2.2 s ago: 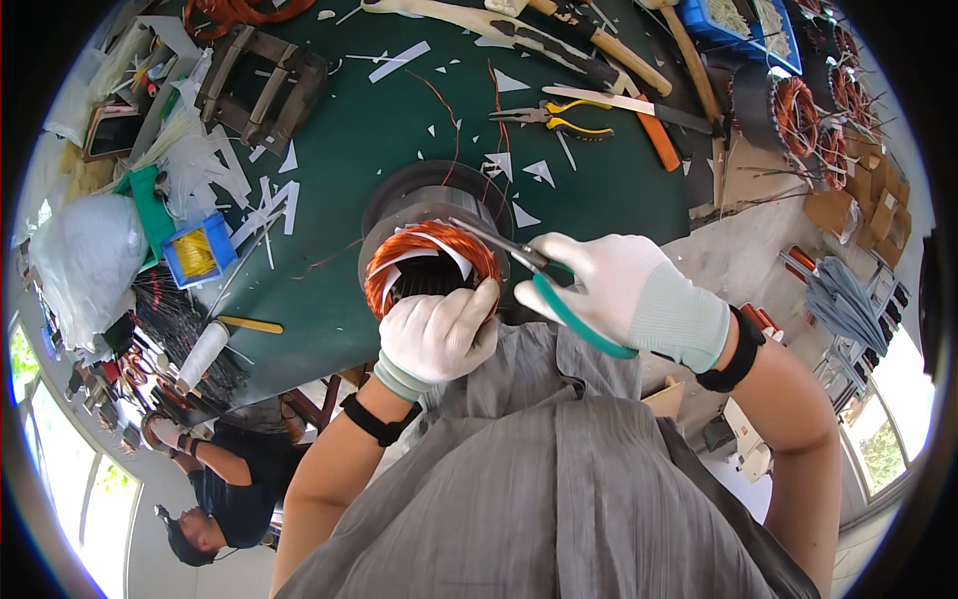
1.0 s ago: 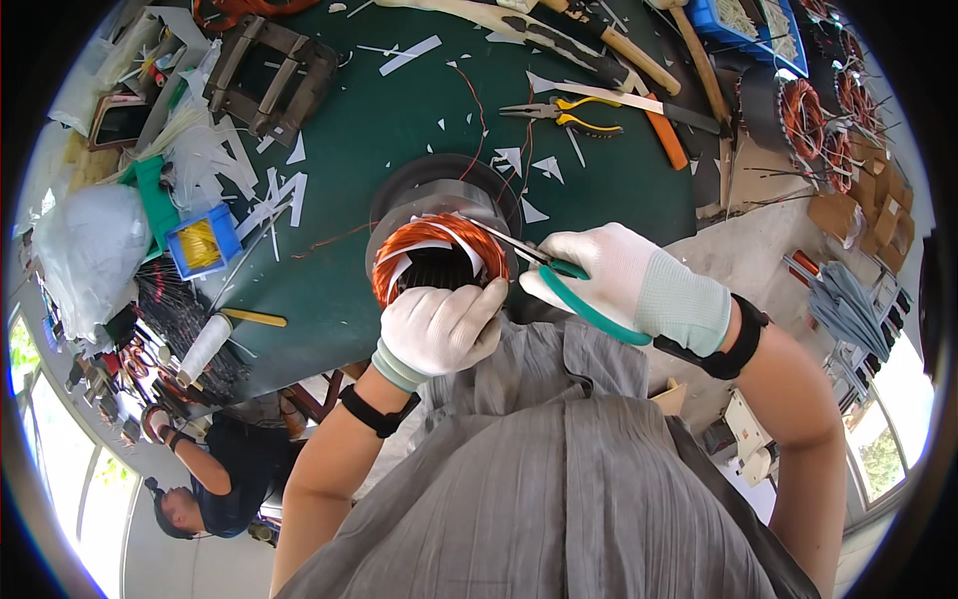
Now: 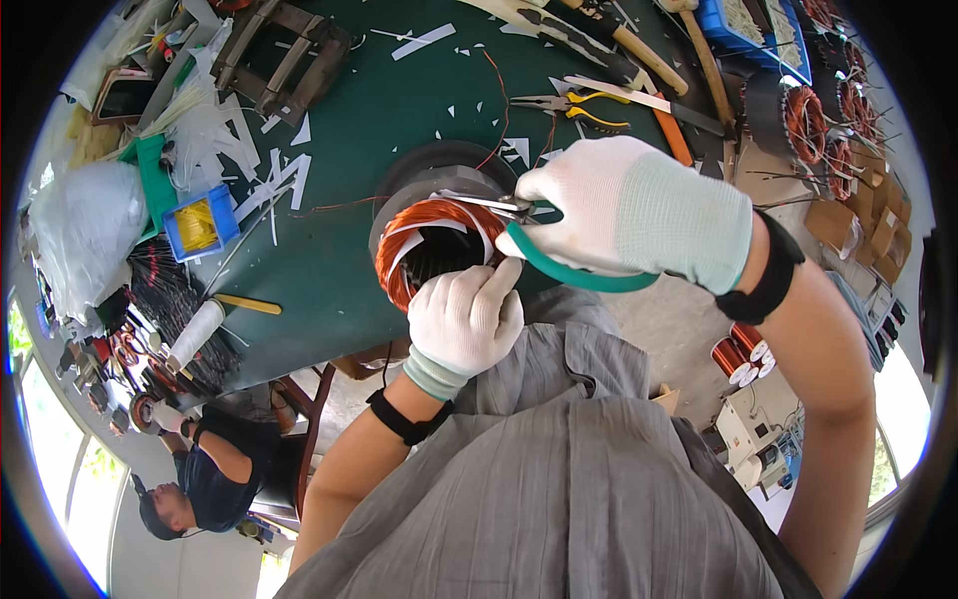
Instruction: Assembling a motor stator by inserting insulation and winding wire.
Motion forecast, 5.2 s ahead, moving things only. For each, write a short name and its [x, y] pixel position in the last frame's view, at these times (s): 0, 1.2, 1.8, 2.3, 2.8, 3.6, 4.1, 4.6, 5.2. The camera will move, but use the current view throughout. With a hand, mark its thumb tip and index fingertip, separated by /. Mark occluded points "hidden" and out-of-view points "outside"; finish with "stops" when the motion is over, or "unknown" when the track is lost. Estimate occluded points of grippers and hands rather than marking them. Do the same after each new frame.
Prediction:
green-handled scissors: [521, 216] [617, 261] [566, 220] [548, 214] [553, 193] [535, 276] [548, 204] [588, 192] [566, 244]
left hand: [503, 293]/[514, 260] [437, 295]/[453, 282] [451, 293]/[458, 286] [446, 285]/[453, 281] [451, 279]/[455, 276] [458, 283]/[464, 273] [489, 294]/[499, 278] [494, 286]/[494, 258] [463, 278]/[471, 276]
right hand: [516, 234]/[554, 206] [626, 310]/[614, 233] [594, 214]/[525, 207] [574, 202]/[518, 201] [569, 180]/[520, 185] [554, 300]/[559, 259] [499, 258]/[514, 209] [580, 224]/[559, 192] [609, 272]/[584, 218]

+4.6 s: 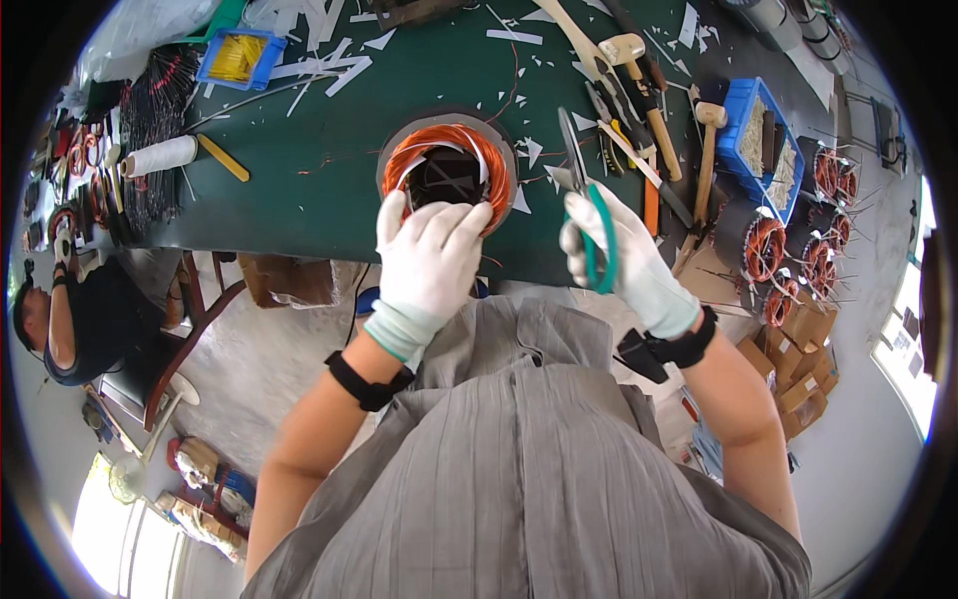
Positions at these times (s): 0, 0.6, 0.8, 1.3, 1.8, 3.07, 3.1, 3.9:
green-handled scissors: [584, 192] [545, 226] [512, 240] [548, 251] [526, 230] [528, 258] [525, 259] [489, 255]
left hand: [465, 235]/[484, 207] [443, 215]/[451, 217] [445, 215]/[454, 219] [432, 208]/[450, 198] [448, 206]/[453, 213] [432, 211]/[440, 218] [434, 212]/[440, 218] [429, 221]/[441, 214]
right hand: [571, 207]/[558, 186] [571, 261]/[569, 213] [523, 271]/[543, 236] [554, 290]/[557, 234] [528, 270]/[555, 227] [528, 288]/[536, 237] [523, 289]/[535, 240] [491, 283]/[520, 266]

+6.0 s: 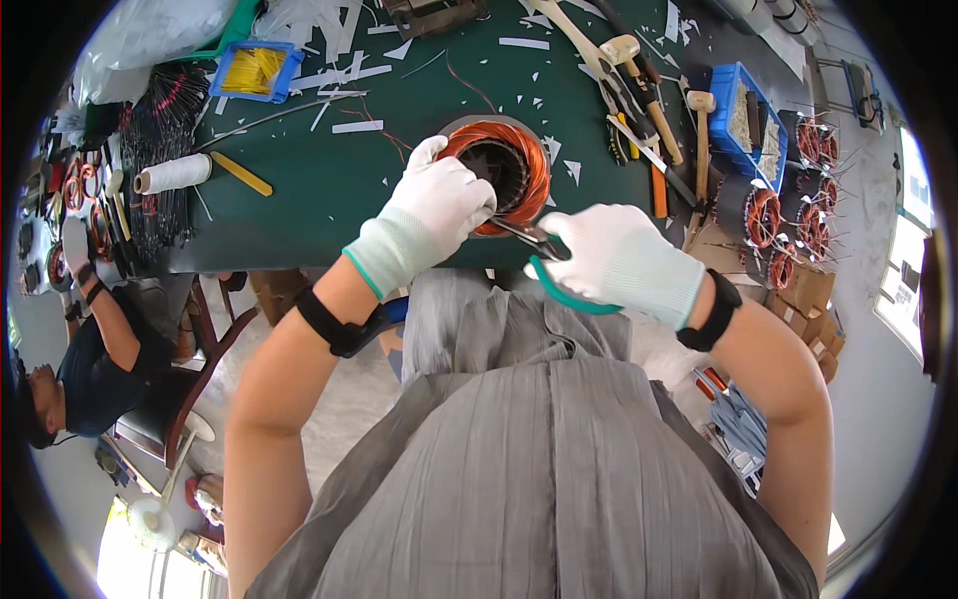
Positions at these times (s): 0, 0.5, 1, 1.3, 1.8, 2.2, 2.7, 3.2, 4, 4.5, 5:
green-handled scissors: [539, 241] [549, 255] [543, 261] [506, 267] [609, 218] [618, 188] stops
motor stator with copper windings: [491, 172] [490, 175] [490, 175] [489, 177] [492, 170] [479, 161] [468, 158] [473, 173] [480, 170] stops
left hand: [476, 208]/[479, 212] [448, 198]/[459, 200] [452, 201]/[459, 206] [446, 202]/[457, 209] [405, 191]/[414, 160] [489, 184]/[472, 125] [465, 174]/[479, 132] [304, 18]/[304, 19] [371, 136]/[372, 105] [410, 185]/[424, 139] [432, 205]/[468, 185]
right hand: [537, 261]/[557, 246] [557, 290]/[555, 234] [546, 287]/[547, 236] [509, 288]/[530, 256] [610, 244]/[620, 196] [462, 169]/[467, 112] [475, 173]/[475, 122] [486, 177]/[467, 150] [412, 190]/[407, 173] [454, 212]/[430, 226] [417, 369]/[392, 341]

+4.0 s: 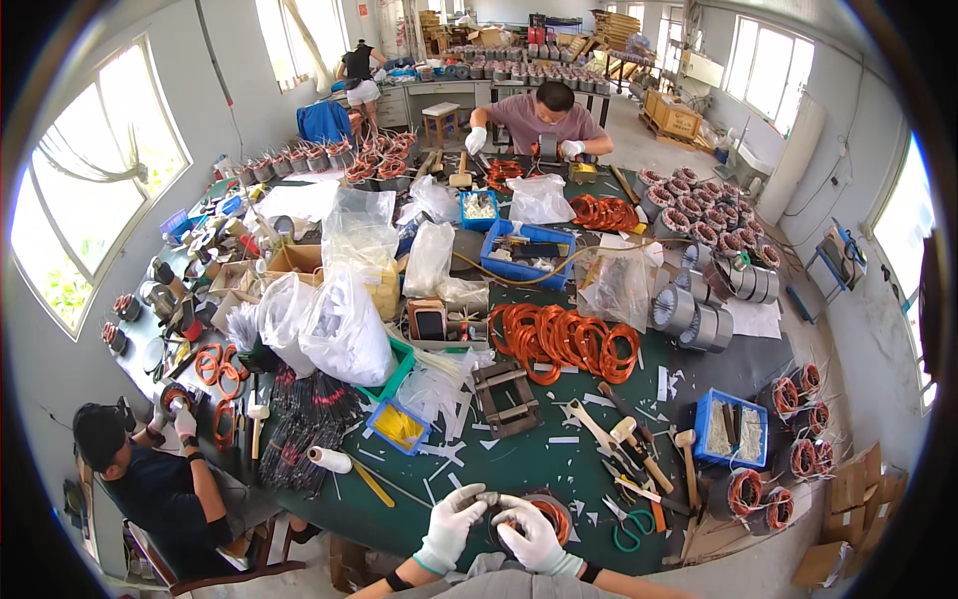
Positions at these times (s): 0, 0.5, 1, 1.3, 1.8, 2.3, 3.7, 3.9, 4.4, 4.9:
small blue bin of yellow sleeves: [398, 425] [398, 425] [398, 425] [398, 425] [401, 425] [411, 445] [414, 428] stops
thin metal lacing needle: hidden hidden hidden hidden hidden hidden [456, 526] [440, 548] [438, 534] [428, 525]
short piece of white string: hidden hidden hidden hidden hidden hidden [474, 506] [470, 510] [408, 578] hidden
left hand: [480, 502]/[481, 485] [501, 530]/[508, 511] [511, 539]/[526, 532] [511, 576]/[519, 559] [398, 437]/[391, 436] [403, 452]/[387, 444] [451, 555]/[449, 549] [440, 586]/[436, 579] outside [333, 538]/[316, 522]
right hand: [498, 531]/[496, 523] [518, 542]/[507, 547] [493, 598]/[483, 588] outside [538, 560]/[524, 560] [544, 557]/[531, 551] [462, 524]/[447, 530] [446, 548]/[435, 557] [450, 525]/[432, 528] [435, 534]/[426, 534]

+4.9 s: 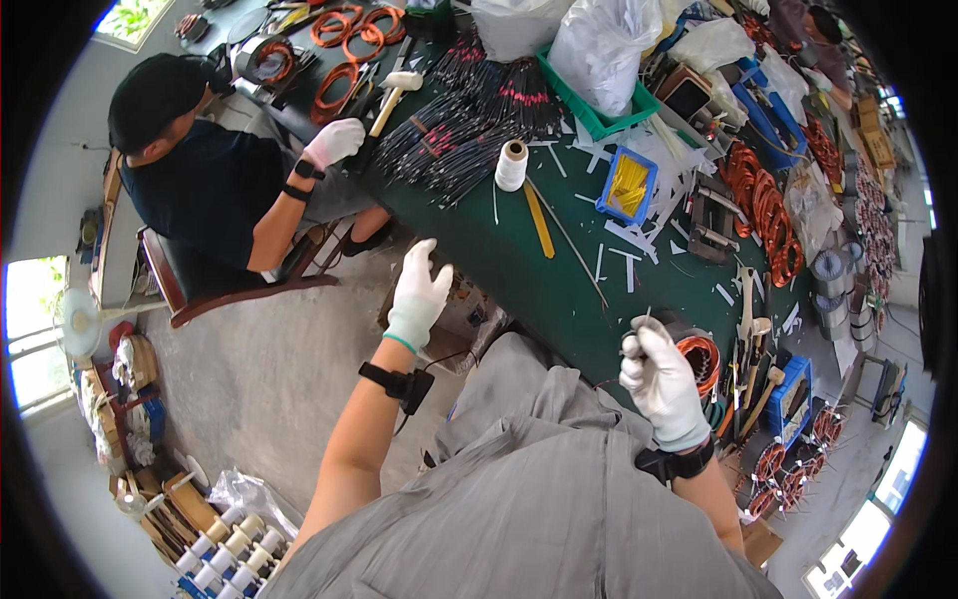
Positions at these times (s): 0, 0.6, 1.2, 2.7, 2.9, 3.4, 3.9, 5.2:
spool of white thread: [512, 165] [554, 241] [508, 147] [571, 150] stops
thin metal lacing needle: [648, 314] [612, 307] [775, 262] hidden hidden hidden [775, 261] [738, 299]
long length of white thread: hidden hidden [644, 244] [677, 233] [709, 222] [718, 322] [761, 248] [727, 258]
left hand: [448, 270]/[430, 241] [536, 239]/[537, 204] [479, 136]/[485, 135] [606, 256]/[633, 243] [681, 341]/[704, 333] [669, 352]/[684, 350] [760, 262]/[761, 219] [707, 332]/[720, 285]
right hand: [650, 330]/[639, 324] [620, 315]/[601, 324] [777, 281]/[772, 271] [749, 244]/[724, 231] [802, 206]/[766, 180] [836, 217]/[817, 187] [812, 235]/[806, 187] [755, 312]/[751, 286]

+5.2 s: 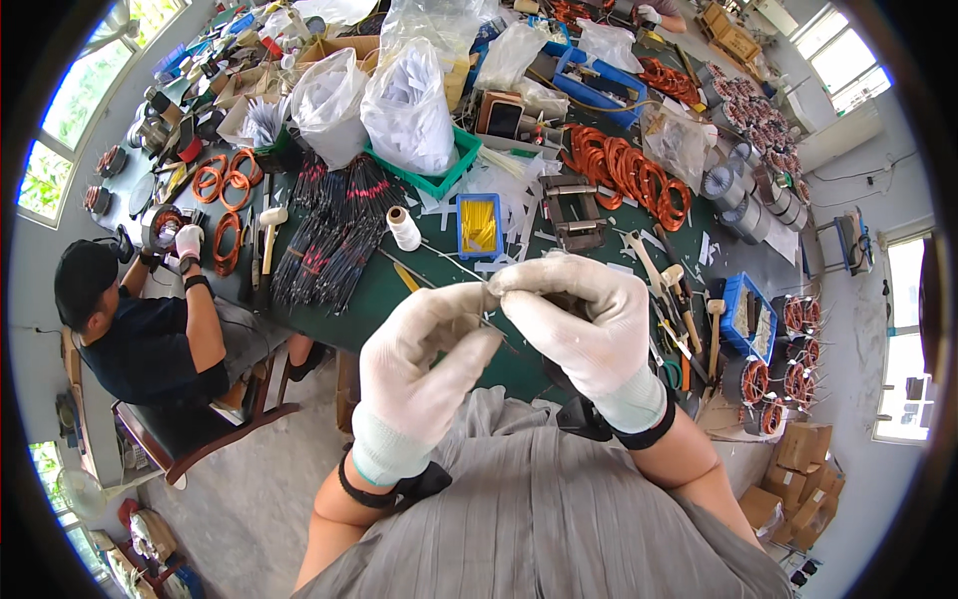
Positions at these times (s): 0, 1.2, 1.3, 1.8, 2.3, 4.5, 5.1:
green-handled scissors: [662, 364] [662, 364] [662, 364] [662, 364] [662, 364] [665, 370] [517, 399]
thin metal lacing needle: [485, 299] [504, 317] [506, 318] [486, 326] [471, 332] hidden hidden
long length of white thread: [467, 273] [474, 288] [476, 288] [478, 285] [431, 323] [485, 376] [454, 429]
left hand: [488, 334]/[484, 292] [498, 355]/[503, 312] [499, 353]/[505, 312] [496, 348]/[505, 311] [380, 305]/[384, 290] [401, 341]/[409, 320] [423, 372]/[429, 334]
right hand: [509, 300]/[497, 282] [525, 312]/[511, 298] [526, 314]/[513, 298] [522, 315]/[507, 301] [480, 342]/[472, 335] [657, 401]/[641, 362] [575, 383]/[475, 408]

